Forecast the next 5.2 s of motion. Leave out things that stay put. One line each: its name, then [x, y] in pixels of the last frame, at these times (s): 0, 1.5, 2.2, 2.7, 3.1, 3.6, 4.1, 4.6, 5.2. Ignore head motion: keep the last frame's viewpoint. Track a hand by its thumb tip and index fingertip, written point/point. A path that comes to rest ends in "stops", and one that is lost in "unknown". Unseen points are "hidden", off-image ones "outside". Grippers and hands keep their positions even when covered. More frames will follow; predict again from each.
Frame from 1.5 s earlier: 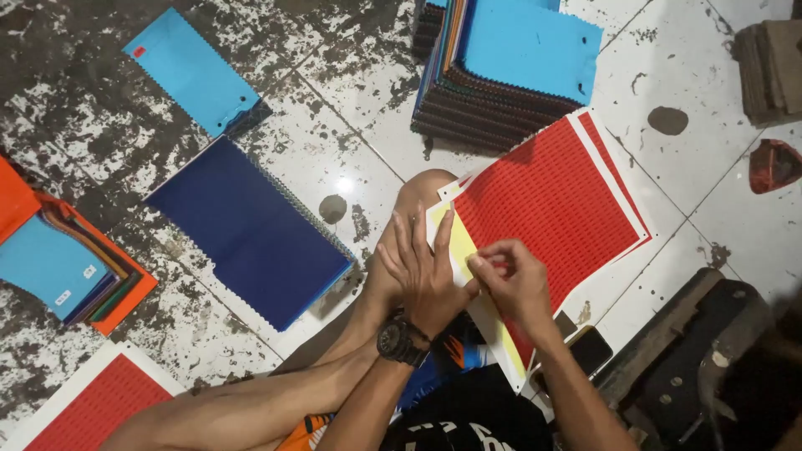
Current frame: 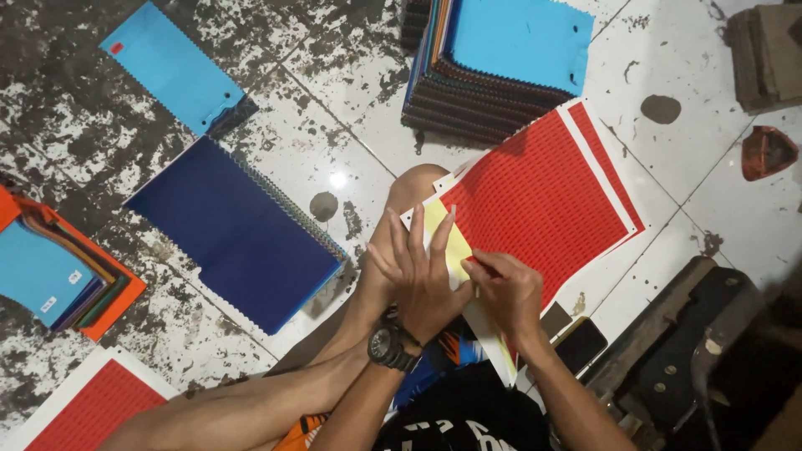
small red sticker: hidden hidden [425, 232] [281, 267] [85, 314] [120, 267] [124, 212] stops
left hand: [469, 269]/[453, 213] [468, 281]/[429, 220] [390, 236]/[378, 186] [367, 325]/[358, 248] [89, 317]/[140, 288] [104, 270]/[140, 254] [133, 250]/[143, 227] [143, 245]/[144, 214] [120, 244]/[109, 209]
right hand: [464, 267]/[471, 254] [494, 255]/[497, 239] [438, 266]/[430, 260] [377, 314]/[389, 292] [207, 249]/[204, 242] [179, 234]/[172, 236] [166, 199]/[166, 199] [173, 196]/[177, 191] [168, 171]/[171, 171]

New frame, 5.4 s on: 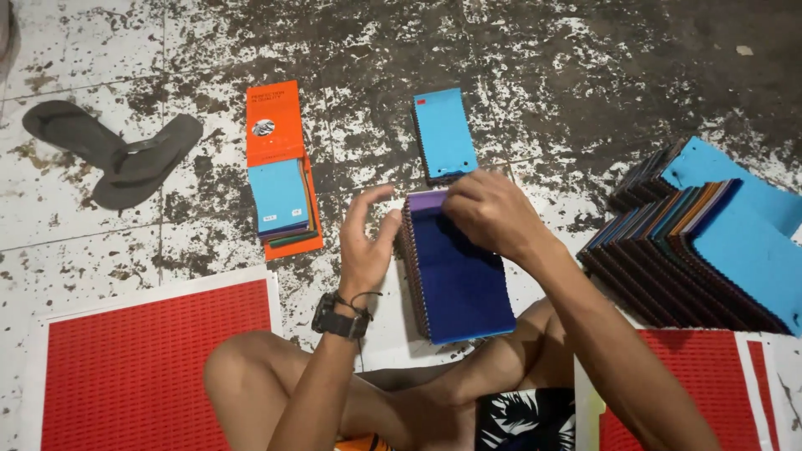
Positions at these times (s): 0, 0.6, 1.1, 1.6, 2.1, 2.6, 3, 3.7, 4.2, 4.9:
left hand: [395, 210]/[392, 187] [428, 210]/[414, 168] [394, 203]/[402, 186] [411, 230]/[413, 236] [412, 211]/[411, 193] [420, 203]/[413, 196] [396, 202]/[396, 189] [381, 208]/[410, 197] [400, 214]/[396, 190] [408, 208]/[396, 189]
right hand: [443, 206]/[452, 211] [438, 222]/[430, 215] [442, 205]/[436, 206] [427, 208]/[425, 206] [426, 207]/[427, 206] [439, 202]/[440, 187] [434, 191]/[450, 200] [428, 215]/[423, 212] [428, 213]/[424, 207] [434, 209]/[430, 208]

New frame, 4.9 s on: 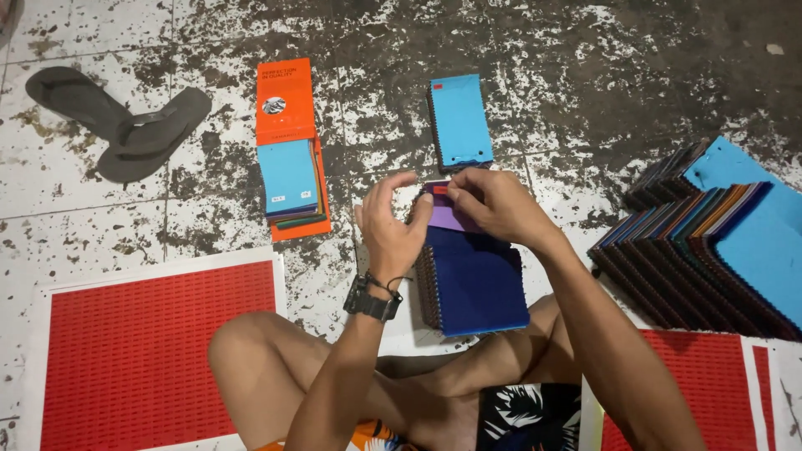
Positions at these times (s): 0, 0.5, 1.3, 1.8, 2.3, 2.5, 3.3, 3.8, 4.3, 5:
small red sticker: hidden hidden hidden hidden [430, 208] [438, 211] [436, 189] hidden hidden hidden
left hand: [424, 194]/[413, 174] [428, 201]/[428, 198] [425, 202]/[426, 186] [424, 205]/[422, 181] [390, 194]/[399, 163] [396, 190]/[408, 163] [430, 205]/[429, 176] [436, 192]/[429, 181] [417, 194]/[411, 181] [391, 184]/[419, 165]
right hand: [451, 196]/[447, 195] [445, 194]/[447, 194] [456, 187]/[472, 187] [462, 189]/[473, 196] [454, 218]/[450, 208] [452, 215]/[447, 210] [450, 194]/[446, 195] [442, 194]/[444, 193] [466, 182]/[472, 193] [458, 217]/[454, 214]

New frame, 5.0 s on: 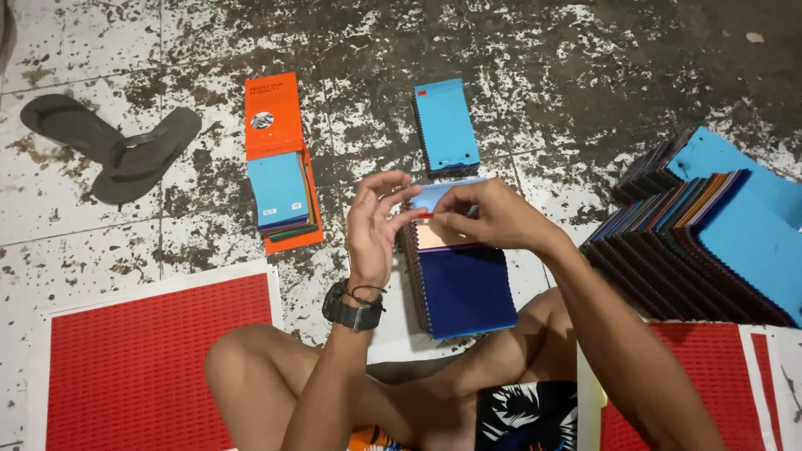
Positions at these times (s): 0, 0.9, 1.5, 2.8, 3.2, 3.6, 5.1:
red sticker sheet with yellow backing: [699, 388] [699, 388] [699, 388] [699, 388] [699, 388] [699, 388] [697, 405]
small red sticker: [425, 215] [420, 195] hidden hidden hidden hidden hidden
left hand: [372, 191]/[399, 171] [414, 205]/[416, 185] [419, 199]/[416, 188] [403, 223]/[413, 197] [412, 228]/[419, 207] [440, 267]/[428, 227] [584, 418]/[616, 388]
right hand: [441, 220]/[437, 217] [432, 200]/[431, 199] [445, 194]/[445, 189] [459, 208]/[444, 189] [492, 302]/[478, 305] [461, 336]/[468, 317] [585, 405]/[602, 401]

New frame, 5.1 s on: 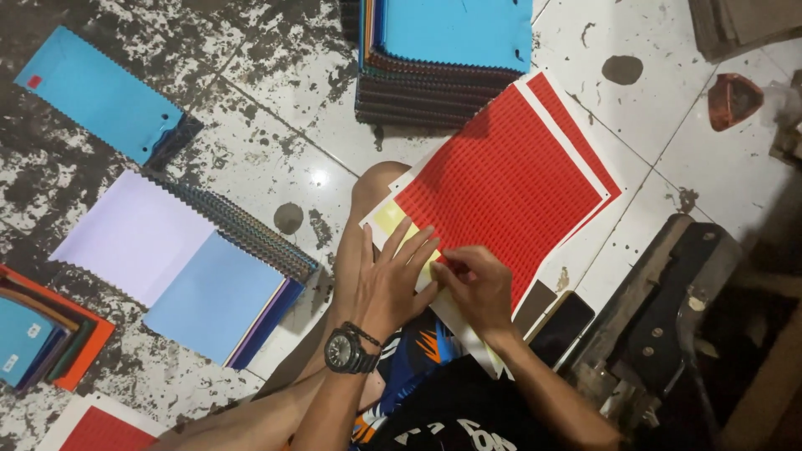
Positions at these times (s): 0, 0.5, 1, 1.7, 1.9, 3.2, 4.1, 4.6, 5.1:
left hand: [437, 280]/[441, 238] [435, 286]/[441, 249] [440, 268]/[440, 263] [435, 286]/[430, 236] [434, 281]/[416, 237] [443, 278]/[416, 221] [430, 266]/[392, 213] [427, 268]/[393, 216] [423, 259]/[383, 208]
right hand: [432, 269]/[443, 253] [444, 266]/[450, 258] [444, 270]/[428, 238] [439, 276]/[442, 268] [442, 277]/[442, 263] [439, 267]/[446, 244] [418, 252]/[424, 247] [423, 253]/[423, 238] [427, 252]/[413, 226]

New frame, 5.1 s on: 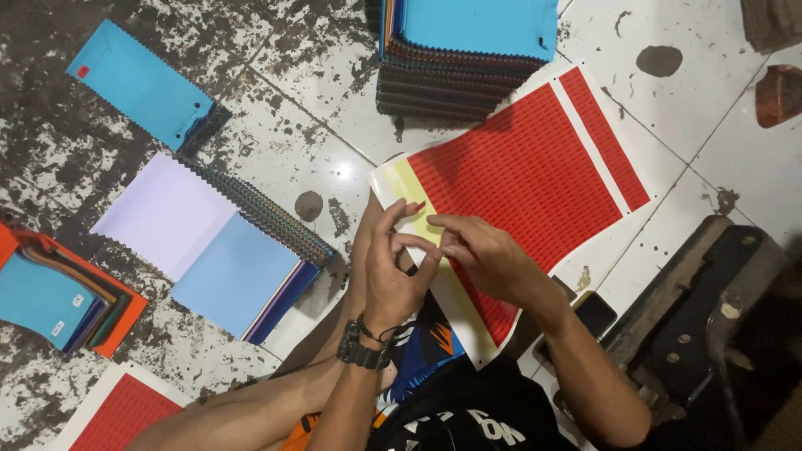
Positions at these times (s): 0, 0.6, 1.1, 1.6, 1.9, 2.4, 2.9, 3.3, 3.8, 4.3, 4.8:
left hand: [436, 251]/[398, 199] [444, 268]/[427, 216] [443, 269]/[421, 218] [451, 269]/[431, 219] [444, 262]/[404, 223] [447, 267]/[424, 211] [427, 260]/[404, 216] [450, 272]/[430, 215] [452, 269]/[428, 216] [352, 292]/[336, 242] [118, 376]/[90, 330]
right hand: [441, 245]/[428, 218] [441, 256]/[452, 243] [440, 254]/[449, 246] [451, 248]/[456, 246] [452, 257]/[446, 248] [455, 264]/[440, 255] [458, 258]/[465, 242] [448, 264]/[458, 251] [450, 261]/[460, 249] [356, 318]/[347, 315] [171, 390]/[154, 380]

